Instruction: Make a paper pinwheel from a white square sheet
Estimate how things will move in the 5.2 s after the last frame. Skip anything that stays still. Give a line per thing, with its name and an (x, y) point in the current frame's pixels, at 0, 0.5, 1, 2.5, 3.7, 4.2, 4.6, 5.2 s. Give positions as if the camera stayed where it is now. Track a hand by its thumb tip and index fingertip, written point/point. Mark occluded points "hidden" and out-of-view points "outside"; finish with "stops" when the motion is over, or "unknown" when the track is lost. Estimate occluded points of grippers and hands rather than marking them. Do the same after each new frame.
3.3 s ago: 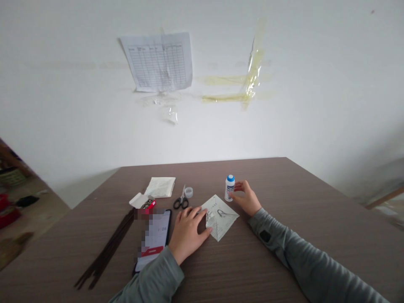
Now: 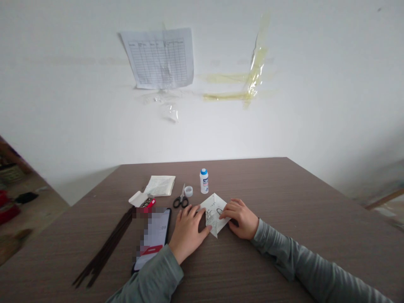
left hand: (205, 226)/(206, 210) (205, 226)/(205, 210) (206, 227)/(209, 209) (210, 229)/(215, 214) stops
right hand: (229, 223)/(217, 221) (221, 215)/(219, 220) (220, 213)/(219, 217) (221, 215)/(218, 219) stops

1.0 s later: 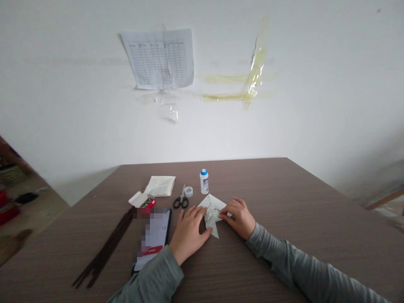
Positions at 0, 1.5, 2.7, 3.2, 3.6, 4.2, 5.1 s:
left hand: (205, 228)/(209, 209) (210, 230)/(214, 215) stops

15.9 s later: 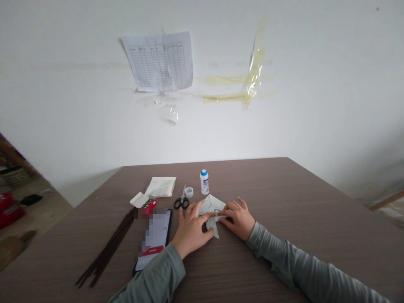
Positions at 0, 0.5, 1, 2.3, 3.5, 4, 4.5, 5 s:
left hand: (209, 231)/(216, 216) (210, 231)/(215, 216) (208, 230)/(212, 209) (197, 222)/(207, 200) (210, 228)/(214, 219) stops

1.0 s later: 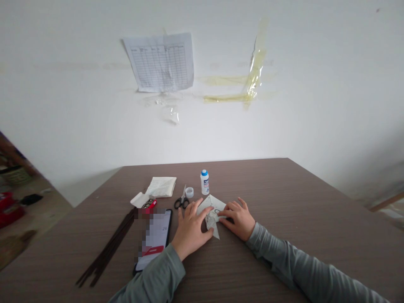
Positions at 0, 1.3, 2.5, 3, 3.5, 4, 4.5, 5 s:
left hand: (208, 230)/(213, 209) (198, 222)/(207, 200) (211, 228)/(214, 220) (211, 229)/(214, 221) (211, 229)/(214, 221) (212, 228)/(214, 222) (211, 231)/(214, 215) (208, 230)/(208, 217)
right hand: (220, 216)/(215, 217) (223, 221)/(217, 217) (223, 221)/(215, 213) (222, 221)/(213, 212) (223, 221)/(213, 212) (223, 221)/(217, 215) (226, 222)/(218, 207) (218, 197)/(209, 189)

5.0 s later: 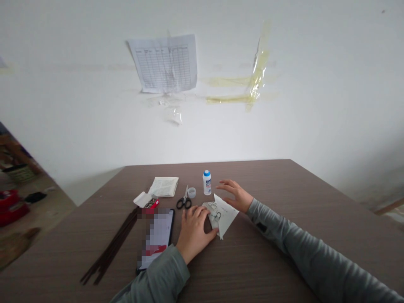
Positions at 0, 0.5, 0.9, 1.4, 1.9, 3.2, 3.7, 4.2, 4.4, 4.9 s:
white glue bottle with blue top: (207, 183) (206, 183) (207, 183) (223, 181) (240, 187) (236, 188) (232, 190) (232, 187) stops
right hand: (222, 198)/(213, 189) (211, 189)/(200, 184) (210, 187)/(197, 183) (227, 183)/(215, 178) (229, 189)/(229, 180) (227, 192)/(224, 192) (230, 193)/(228, 181) (232, 189)/(228, 182) (232, 190)/(226, 185) (227, 190)/(239, 187)

